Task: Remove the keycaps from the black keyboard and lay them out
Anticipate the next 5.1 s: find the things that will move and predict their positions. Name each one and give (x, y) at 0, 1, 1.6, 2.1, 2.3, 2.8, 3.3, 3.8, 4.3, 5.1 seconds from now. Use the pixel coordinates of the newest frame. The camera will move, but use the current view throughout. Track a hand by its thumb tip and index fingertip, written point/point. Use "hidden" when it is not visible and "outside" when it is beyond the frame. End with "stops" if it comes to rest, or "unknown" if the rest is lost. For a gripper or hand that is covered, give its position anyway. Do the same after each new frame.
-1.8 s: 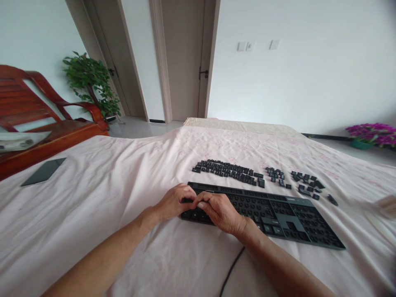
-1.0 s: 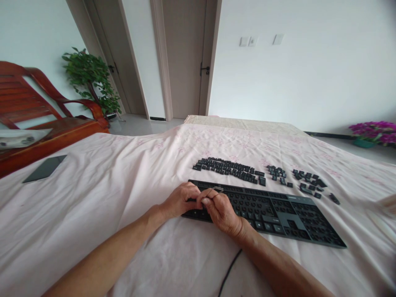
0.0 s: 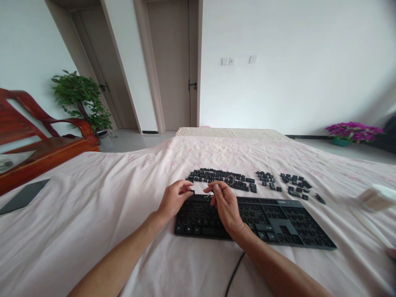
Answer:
wire keycap puller: (209, 196) (210, 198) (210, 198) (210, 198) (209, 199) (208, 202) (199, 205) (201, 217) (204, 208) (203, 191)
wide black keycap: (188, 189) (195, 183) (196, 182) (195, 181) (195, 180) (188, 181) stops
left hand: (192, 193)/(193, 185) (198, 183)/(199, 183) (196, 180)/(198, 180) (195, 183)/(198, 180) (197, 183)/(199, 180) (198, 212)/(196, 217) (200, 223)/(191, 224) (203, 221)/(196, 224) (200, 211)/(201, 199) (197, 205)/(190, 183)
right hand: (215, 185)/(210, 187) (216, 186)/(210, 188) (215, 186)/(211, 189) (215, 186)/(210, 190) (215, 187)/(210, 190) (202, 206)/(196, 214) (194, 215)/(193, 224) (199, 216)/(199, 225) (204, 205)/(196, 205) (201, 203)/(198, 200)

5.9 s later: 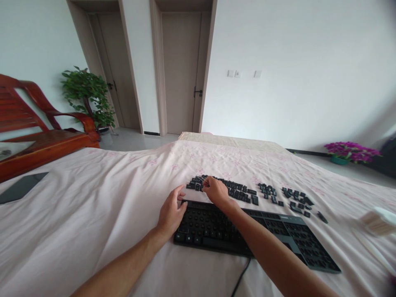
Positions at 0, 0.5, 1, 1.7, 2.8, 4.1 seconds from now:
wire keycap puller: (206, 182) (205, 183) (208, 182) (220, 207) (220, 228) (211, 187)
left hand: (184, 202)/(183, 186) (184, 203)/(185, 188) (185, 203)/(189, 192) (202, 222)/(204, 224) (215, 233)/(213, 236) (197, 218)/(201, 203)
right hand: (206, 189)/(205, 186) (207, 189)/(204, 186) (210, 176)/(205, 188) (205, 219)/(206, 225) (213, 227)/(211, 237) (211, 190)/(212, 192)

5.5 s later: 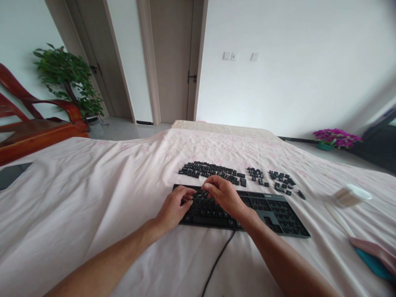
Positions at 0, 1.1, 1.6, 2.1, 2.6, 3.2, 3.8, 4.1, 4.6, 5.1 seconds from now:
wire keycap puller: (202, 192) (212, 207) (223, 210) (201, 196) (209, 175) (205, 173) (206, 173) (217, 163) (213, 196) (214, 205)
small black keycap: hidden hidden hidden (199, 199) (204, 178) stops
left hand: (189, 200)/(196, 193) (204, 215)/(206, 213) (204, 207)/(206, 207) (198, 199)/(196, 184) (195, 199)/(198, 186) (195, 201)/(200, 190) (195, 200)/(200, 192) (196, 200)/(200, 192) (196, 206)/(203, 201) (205, 210)/(207, 213)
right hand: (206, 183)/(205, 189) (204, 208)/(203, 215) (210, 208)/(206, 213) (202, 197)/(200, 197) (208, 177)/(207, 178) (205, 175)/(204, 176) (205, 174)/(204, 175) (214, 162)/(206, 174) (214, 188)/(208, 199) (212, 204)/(206, 215)

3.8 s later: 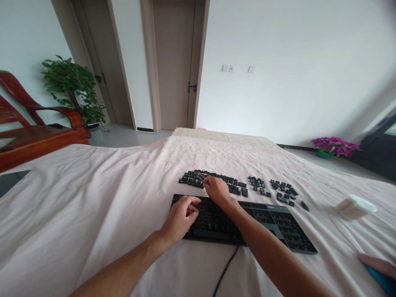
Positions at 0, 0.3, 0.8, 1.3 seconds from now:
wire keycap puller: (207, 182) (218, 173) (214, 208) (216, 218)
left hand: (196, 212)/(201, 203) (196, 212)/(201, 203) (197, 219)/(204, 213) (206, 223)/(208, 226)
right hand: (206, 183)/(205, 184) (215, 172)/(207, 184) (215, 200)/(209, 211) (213, 217)/(207, 229)

